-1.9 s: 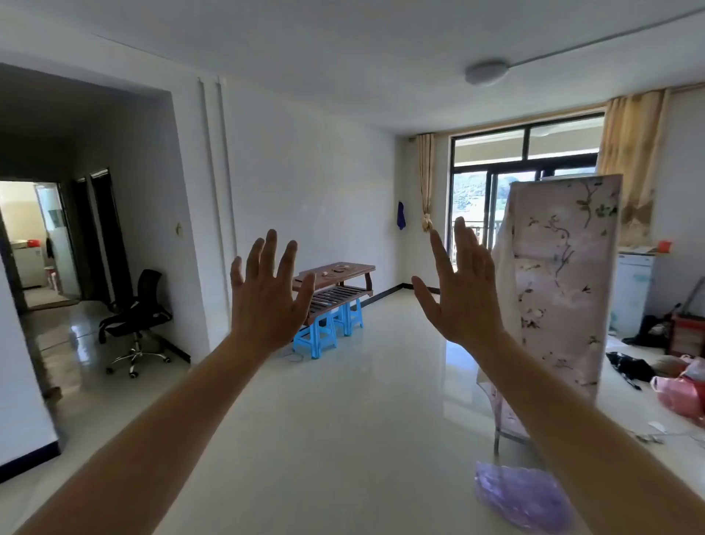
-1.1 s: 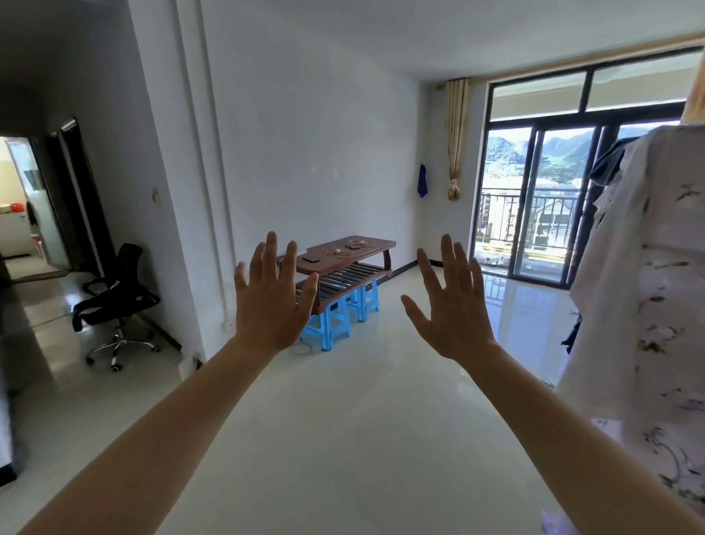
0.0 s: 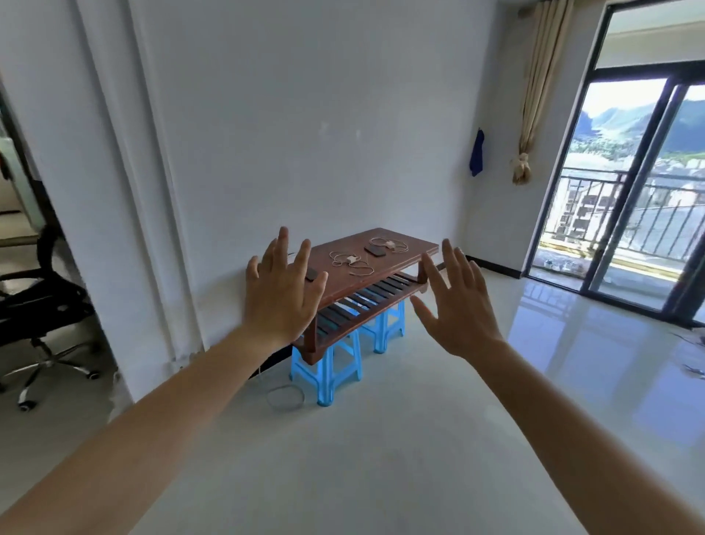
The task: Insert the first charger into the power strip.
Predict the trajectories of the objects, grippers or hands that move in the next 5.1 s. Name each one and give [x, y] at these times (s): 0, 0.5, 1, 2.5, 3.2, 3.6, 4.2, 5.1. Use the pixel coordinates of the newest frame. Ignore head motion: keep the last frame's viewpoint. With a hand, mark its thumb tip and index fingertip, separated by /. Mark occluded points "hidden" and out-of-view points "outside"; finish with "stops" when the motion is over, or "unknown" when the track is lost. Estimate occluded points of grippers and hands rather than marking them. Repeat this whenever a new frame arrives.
small white charger: [351, 260] [351, 260] [351, 260] [351, 260] [311, 240] [296, 252] stops
left hand: [323, 272]/[306, 245] [376, 228]/[364, 217] [350, 220]/[339, 214] [339, 267]/[328, 267] [291, 259]/[282, 257] [289, 267]/[281, 263] stops
right hand: [414, 299]/[428, 254] [421, 240]/[431, 217] [381, 230]/[384, 216] [355, 261]/[343, 259] [310, 243]/[310, 240] [301, 253]/[296, 252] [295, 251]/[290, 251] [296, 248]/[289, 248]

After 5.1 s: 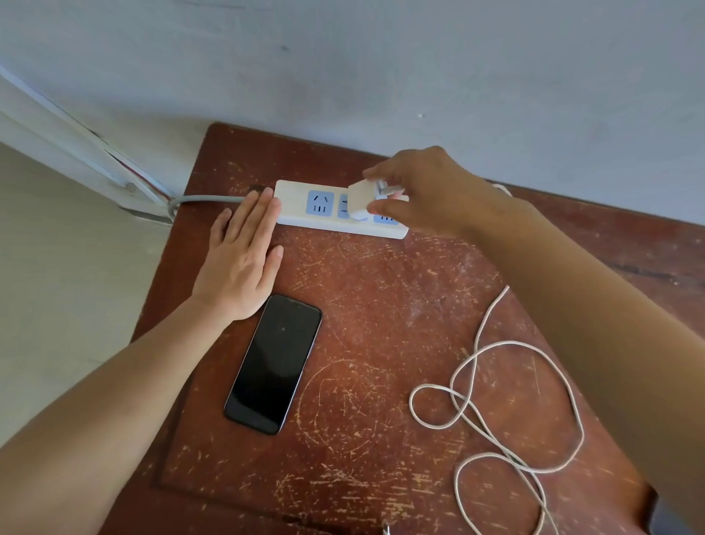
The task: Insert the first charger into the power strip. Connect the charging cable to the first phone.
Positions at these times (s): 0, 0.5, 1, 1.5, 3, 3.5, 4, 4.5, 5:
black smartphone: [273, 363] [273, 363] [273, 363] [273, 363] [310, 390] [334, 400] [292, 340] [320, 389] [314, 426]
small white charger: [363, 199] [347, 198] [340, 198] [346, 211] stops
white charging cable: [479, 414] [479, 414] [479, 414] [479, 414] [477, 435] [502, 477] [503, 492] outside outside
left hand: [277, 244]/[272, 199] [278, 246]/[273, 201] [278, 246]/[274, 202] [333, 368]/[313, 317] [339, 385]/[304, 357] [196, 370]/[336, 360] [203, 367]/[286, 325] [211, 410]/[350, 369] [171, 494]/[365, 415]
right hand: [370, 200]/[362, 166] [334, 208]/[342, 182] [331, 203]/[333, 172] [472, 398]/[487, 344] [364, 496]/[355, 480] outside/[375, 506] outside outside outside

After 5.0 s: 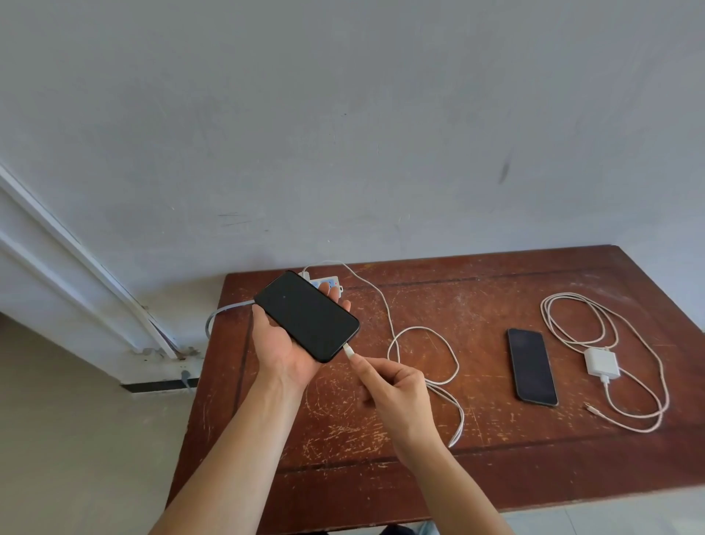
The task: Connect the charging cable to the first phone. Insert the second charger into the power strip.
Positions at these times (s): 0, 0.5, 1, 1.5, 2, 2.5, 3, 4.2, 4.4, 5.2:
black smartphone: [307, 315] [308, 317] [308, 320] [313, 318] [317, 318] [313, 318] [315, 320] [307, 365] stops
white charging cable: [424, 375] [419, 374] [407, 371] [411, 370] [412, 368] [410, 368] [412, 368] [400, 371] stops
left hand: [277, 287]/[315, 279] [271, 288]/[320, 283] [266, 292]/[322, 287] [270, 286]/[326, 291] [274, 287]/[333, 291] [273, 285]/[330, 291] [280, 286]/[328, 291] [290, 355]/[303, 354] [286, 347]/[296, 357] [407, 337]/[415, 347]
right hand: [354, 355]/[345, 367] [349, 358]/[347, 380] [340, 359]/[335, 380] [360, 345]/[344, 356] [359, 349]/[342, 357] [355, 348]/[339, 357] [355, 350]/[341, 362] [331, 399]/[328, 392] [331, 401]/[326, 391] [486, 410]/[490, 400]

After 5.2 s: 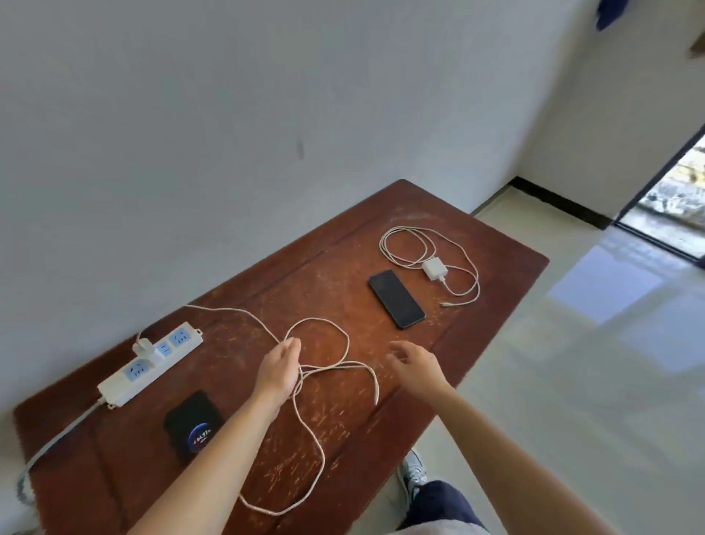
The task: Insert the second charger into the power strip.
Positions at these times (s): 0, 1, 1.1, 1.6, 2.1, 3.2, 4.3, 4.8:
large white charger: [434, 268] [433, 267] [430, 256] [319, 260] [197, 324] [178, 333] [184, 335] [184, 335]
white charging cable: [424, 254] [424, 254] [421, 249] [423, 255] [384, 248] [375, 256] [406, 264] [406, 264]
left hand: [296, 339]/[307, 343] [381, 332]/[363, 311] [376, 323]/[360, 308] [273, 349]/[244, 328] [164, 389]/[143, 371] [166, 398]/[148, 370] [190, 344]/[177, 325] [357, 320]/[344, 298]
right hand: [388, 355]/[386, 345] [427, 276]/[443, 272] [425, 266]/[439, 262] [335, 274]/[326, 247] [221, 325]/[201, 313] [176, 336]/[159, 327] [259, 306]/[252, 282] [425, 310]/[427, 287]

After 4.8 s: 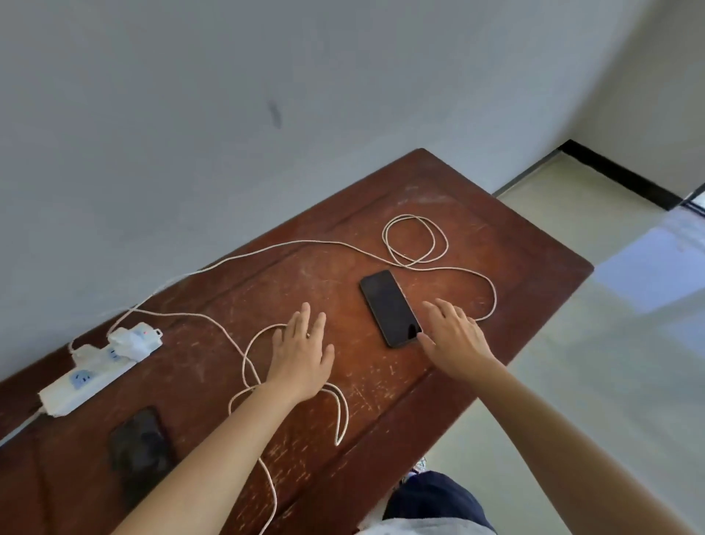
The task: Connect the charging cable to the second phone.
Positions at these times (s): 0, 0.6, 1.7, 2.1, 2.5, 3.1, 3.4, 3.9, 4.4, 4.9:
black smartphone with light rim: [390, 308] [391, 308] [350, 321] [327, 319] [318, 302] [325, 297] [325, 300] [334, 281] [348, 274] [347, 270]
white charging cable: [405, 260] [405, 260] [405, 260] [406, 263] [399, 250] [414, 253] stops
left hand: [331, 342]/[319, 310] [345, 350]/[341, 329] [311, 290]/[363, 297] [283, 286]/[339, 290] [269, 275]/[336, 268] [276, 276]/[338, 257] [275, 278]/[340, 258] [283, 242]/[353, 239] [298, 230]/[368, 234] [297, 223]/[365, 228]
right hand: [418, 333]/[426, 303] [388, 346]/[416, 316] [421, 341]/[423, 307] [453, 321]/[451, 322] [404, 313]/[393, 304] [407, 320]/[402, 313] [406, 328]/[402, 324] [411, 321]/[408, 317] [424, 315]/[422, 308] [420, 309]/[415, 303]

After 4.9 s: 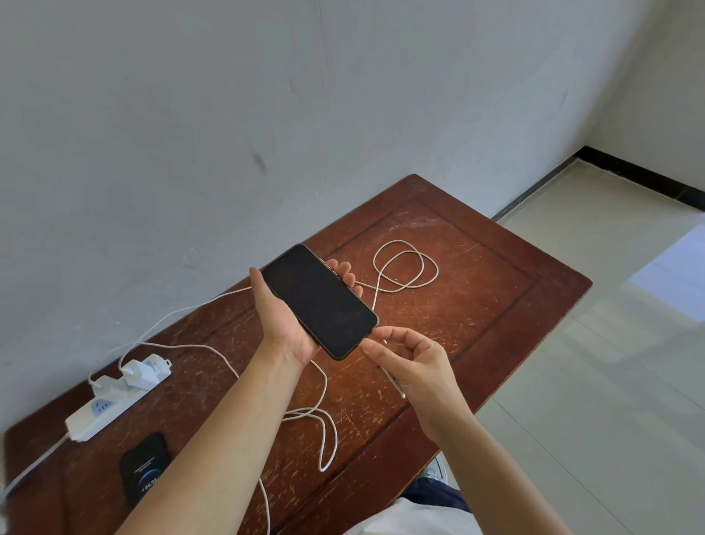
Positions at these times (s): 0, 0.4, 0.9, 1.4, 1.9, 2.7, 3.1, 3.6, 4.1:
black smartphone with light rim: [319, 301] [322, 306] [327, 311] [331, 311] [335, 313] [342, 331] [353, 344] [375, 334] [387, 326]
left hand: [263, 263]/[330, 263] [265, 257]/[339, 266] [270, 260]/[345, 270] [276, 261]/[347, 271] [277, 266]/[344, 272] [315, 327]/[331, 322] [329, 340]/[340, 336] [358, 331]/[361, 329] [367, 321]/[381, 328]
right hand: [366, 338]/[368, 332] [379, 324]/[361, 333] [381, 340]/[365, 336] [387, 341]/[370, 337] [390, 341]/[371, 338] [375, 380]/[396, 376] [387, 382]/[396, 378] [452, 314]/[451, 317] [453, 312]/[451, 313]

